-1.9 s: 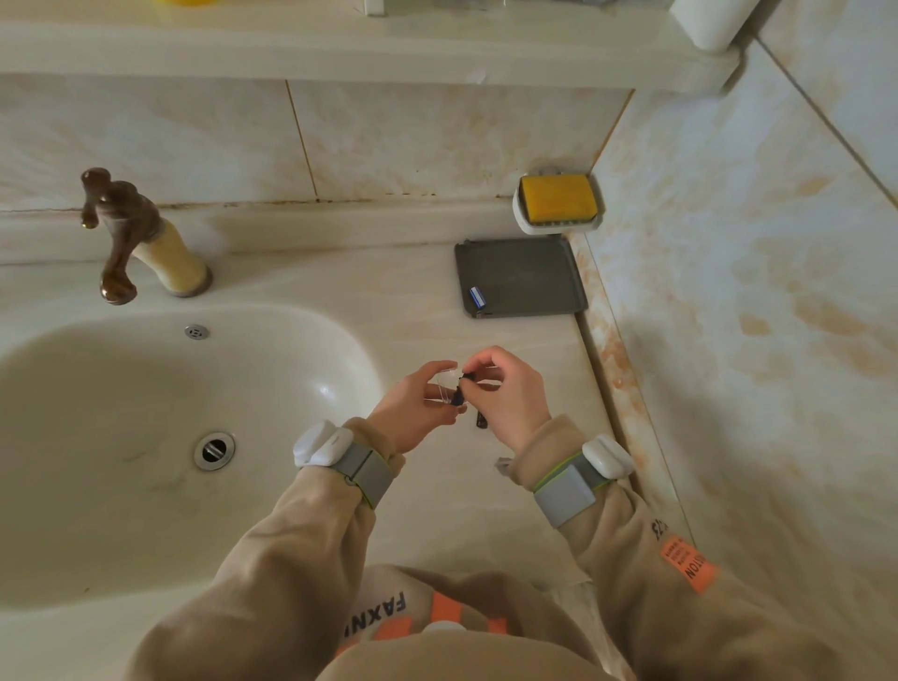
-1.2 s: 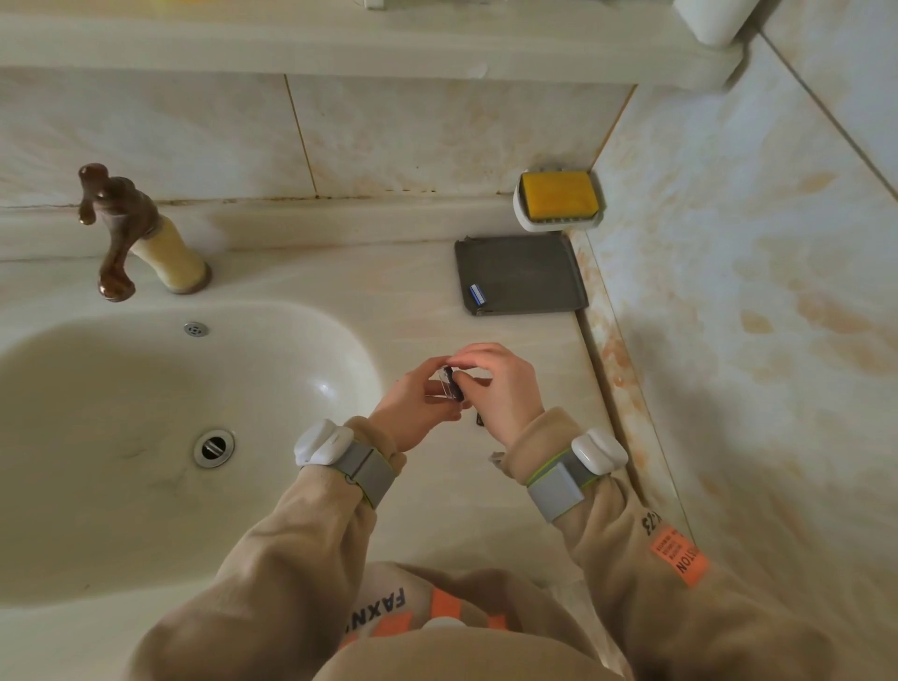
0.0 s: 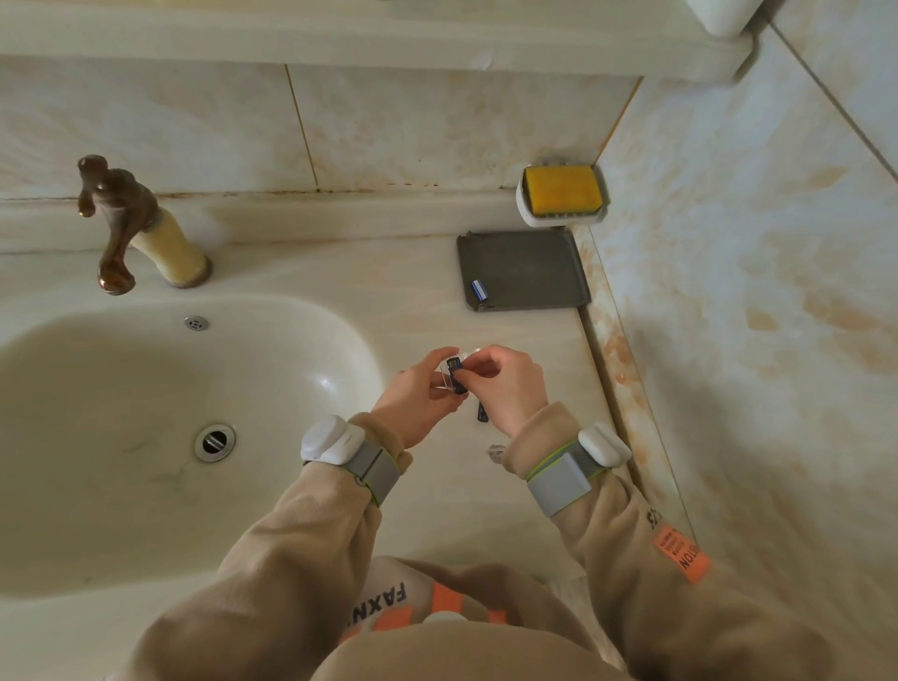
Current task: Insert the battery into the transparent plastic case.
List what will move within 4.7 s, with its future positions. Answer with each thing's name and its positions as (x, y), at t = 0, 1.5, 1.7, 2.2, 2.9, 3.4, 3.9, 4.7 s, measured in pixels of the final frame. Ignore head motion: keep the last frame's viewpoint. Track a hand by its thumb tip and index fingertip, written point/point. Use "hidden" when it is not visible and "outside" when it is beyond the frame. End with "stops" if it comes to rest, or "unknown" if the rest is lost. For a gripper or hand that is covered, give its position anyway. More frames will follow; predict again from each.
transparent plastic case: (449, 375) (441, 372) (445, 367) (446, 360) (449, 369) (448, 369) (428, 370) (427, 392)
small dark blue battery: (456, 375) (434, 368) (436, 368) (437, 361) (438, 371) (438, 372) (418, 376) (422, 396)
left hand: (462, 393)/(460, 348) (422, 351)/(449, 351) (426, 349)/(452, 350) (432, 359)/(454, 348) (429, 370)/(457, 362) (428, 363)/(446, 348) (405, 357)/(429, 354) (410, 379)/(433, 380)
right hand: (455, 370)/(457, 368) (441, 368)/(447, 360) (444, 367)/(437, 363) (450, 363)/(444, 352) (440, 379)/(436, 358) (442, 380)/(443, 354) (502, 376)/(503, 369) (490, 414)/(489, 389)

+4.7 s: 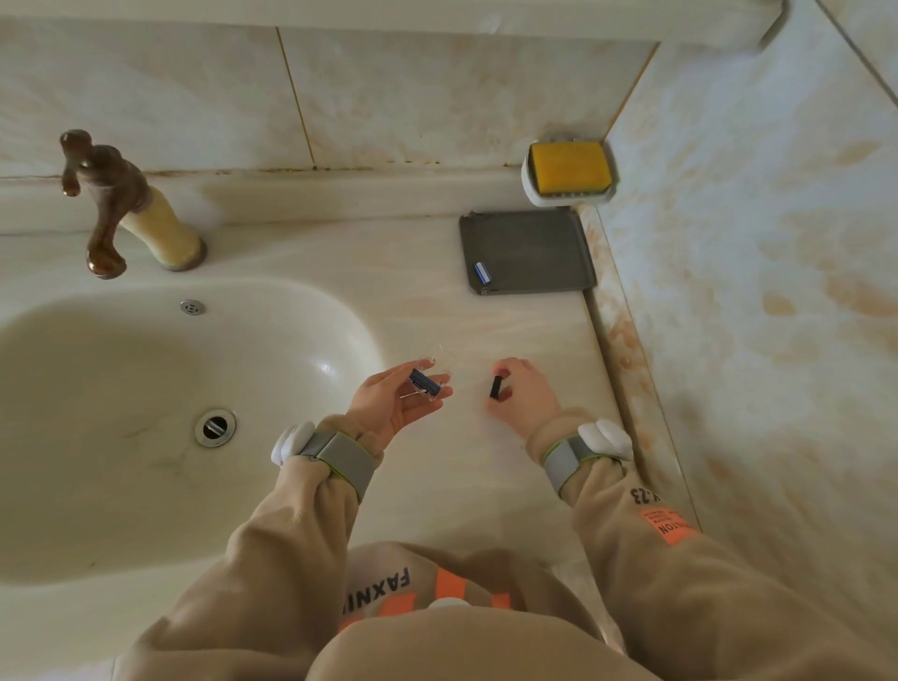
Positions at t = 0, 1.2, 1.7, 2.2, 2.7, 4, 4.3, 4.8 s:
transparent plastic case: (429, 378) (442, 386) (446, 381) (446, 381) (456, 387) (457, 392) (452, 385) (449, 377)
small dark blue battery: (425, 382) (438, 390) (441, 389) (442, 389) (449, 394) (447, 396) (443, 388) (443, 382)
small dark blue battery: (495, 386) (459, 379) (463, 378) (450, 369) (464, 383) (457, 391) (454, 382) (452, 376)
left hand: (413, 364)/(435, 365) (430, 371)/(450, 374) (431, 370)/(453, 372) (430, 368)/(452, 369) (442, 368)/(465, 371) (440, 371)/(460, 377) (436, 367)/(457, 369) (432, 364)/(454, 359)
right hand: (493, 399)/(493, 374) (451, 393)/(448, 361) (463, 382)/(461, 375) (451, 375)/(459, 362) (454, 370)/(453, 357) (459, 406)/(443, 376) (448, 388)/(440, 366) (451, 369)/(452, 361)

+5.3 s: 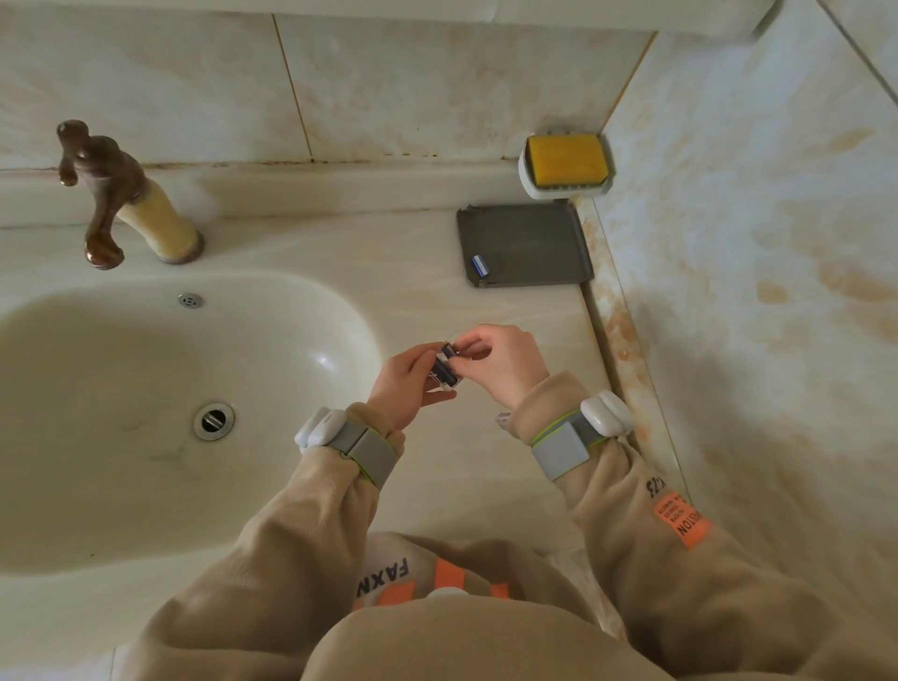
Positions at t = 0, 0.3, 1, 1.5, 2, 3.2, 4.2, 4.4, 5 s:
right hand: (450, 361)/(450, 353) (463, 349)/(460, 343) (452, 348)/(460, 334) (453, 355)/(463, 338) (457, 349)/(462, 349) (456, 359)/(457, 366) (448, 365)/(445, 349) (447, 368)/(440, 357) (442, 363)/(436, 355)

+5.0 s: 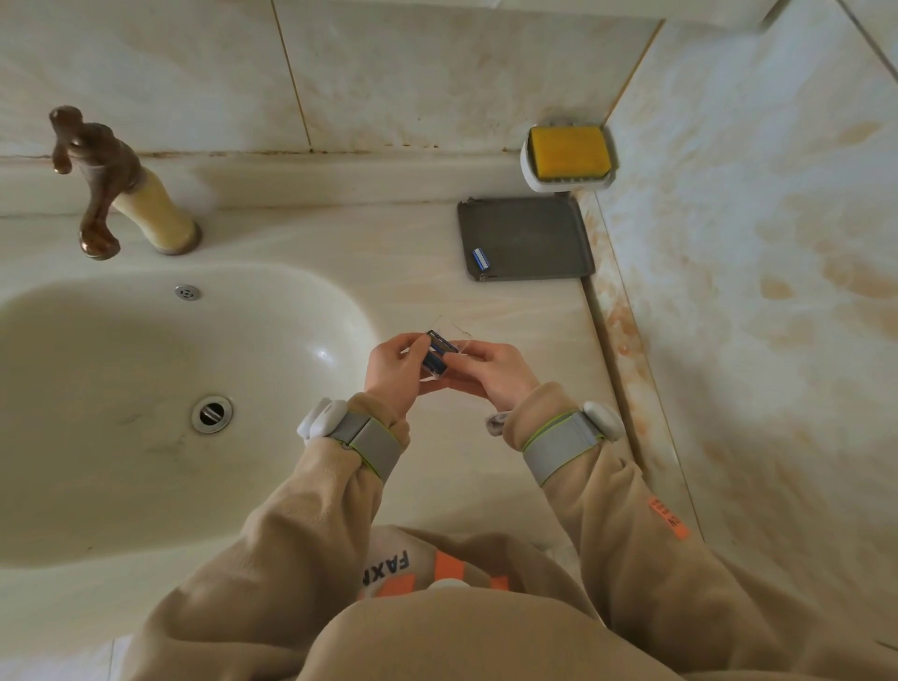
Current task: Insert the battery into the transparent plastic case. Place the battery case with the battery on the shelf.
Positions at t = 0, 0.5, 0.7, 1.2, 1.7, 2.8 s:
transparent plastic case: (445, 352) (447, 342) (447, 342) (445, 338) (451, 302) outside
small dark blue battery: (434, 362) (435, 349) (435, 349) (435, 344) (445, 308) outside
small dark blue battery: (442, 344) (447, 336) (445, 336) (446, 335) (455, 298) outside
left hand: (424, 339)/(435, 340) (429, 354)/(449, 337) (430, 354)/(451, 335) (427, 349)/(449, 331) (434, 305)/(458, 296) outside
right hand: (443, 357)/(436, 349) (444, 360)/(439, 339) (445, 361)/(438, 341) (439, 353)/(437, 336) (443, 315)/(461, 265) outside

